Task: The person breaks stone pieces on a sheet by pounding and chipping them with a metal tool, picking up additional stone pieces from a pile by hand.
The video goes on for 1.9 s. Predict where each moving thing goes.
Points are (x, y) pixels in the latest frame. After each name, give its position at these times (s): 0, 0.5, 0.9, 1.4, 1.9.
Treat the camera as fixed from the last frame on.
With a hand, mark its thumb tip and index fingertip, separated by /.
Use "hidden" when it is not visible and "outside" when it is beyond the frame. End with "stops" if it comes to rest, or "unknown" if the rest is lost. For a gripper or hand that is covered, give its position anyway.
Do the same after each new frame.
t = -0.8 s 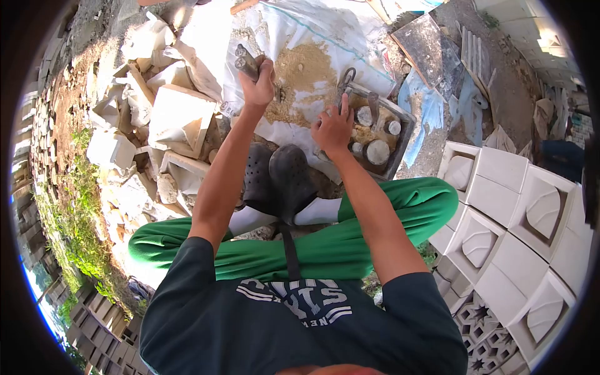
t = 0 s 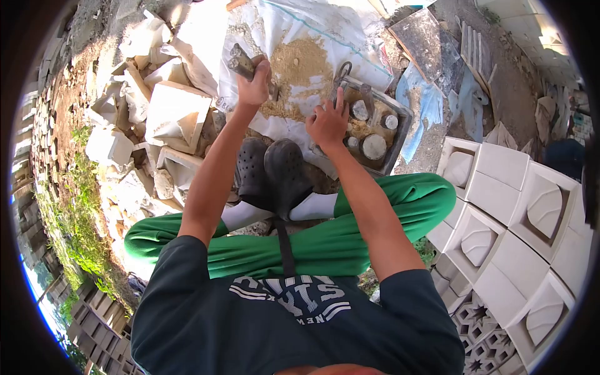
metal pounding bar tool: (249, 70) (243, 72) (244, 75) (240, 75) (225, 81)
left hand: (264, 60)/(263, 76) (256, 61)/(257, 74) (260, 64)/(258, 78) (258, 65)/(259, 78) (245, 65)/(242, 81)

